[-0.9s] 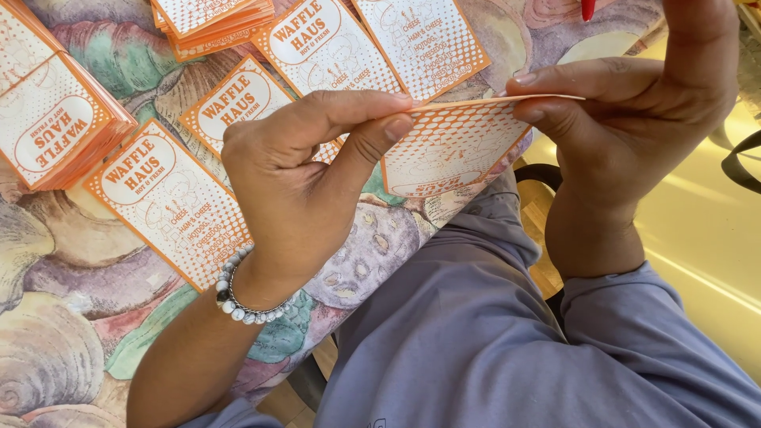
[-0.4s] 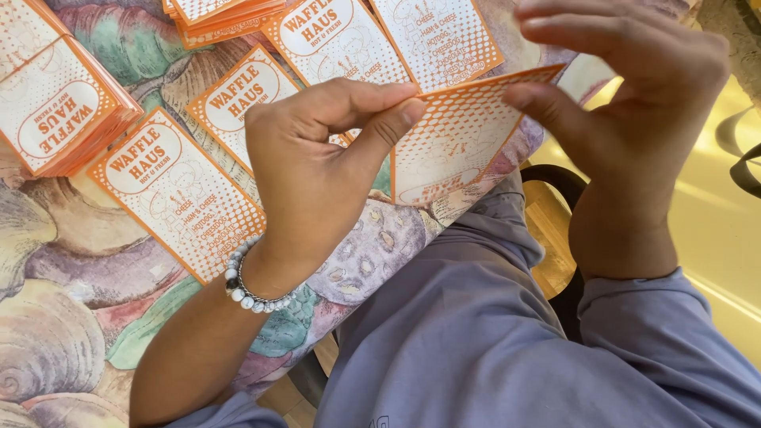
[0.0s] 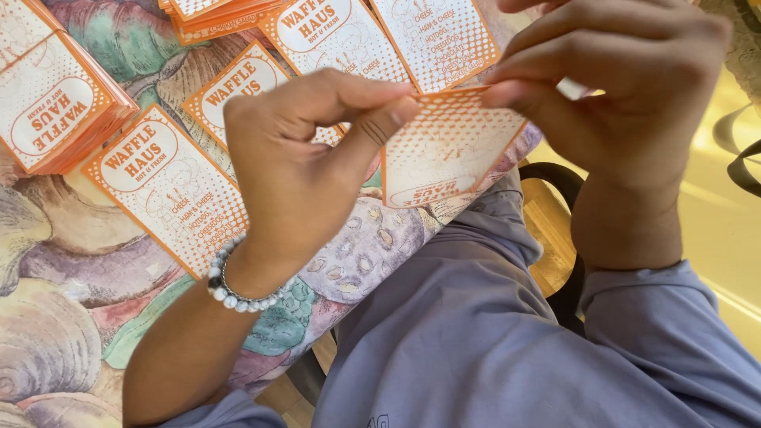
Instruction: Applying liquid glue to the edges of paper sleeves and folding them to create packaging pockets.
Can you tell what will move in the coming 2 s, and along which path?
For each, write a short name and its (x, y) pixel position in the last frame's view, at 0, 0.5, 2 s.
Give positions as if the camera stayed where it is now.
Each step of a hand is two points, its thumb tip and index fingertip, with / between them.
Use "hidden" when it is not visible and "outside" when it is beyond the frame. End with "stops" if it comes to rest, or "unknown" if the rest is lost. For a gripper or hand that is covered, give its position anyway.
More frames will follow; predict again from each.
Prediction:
orange and white Waffle Haus paper sleeve: (445, 145) (435, 133) (455, 144)
left hand: (413, 98)/(409, 91) (352, 122)/(340, 55) (366, 121)/(359, 116)
right hand: (471, 77)/(492, 85) (495, 146)/(530, 26) (554, 89)/(638, 28)

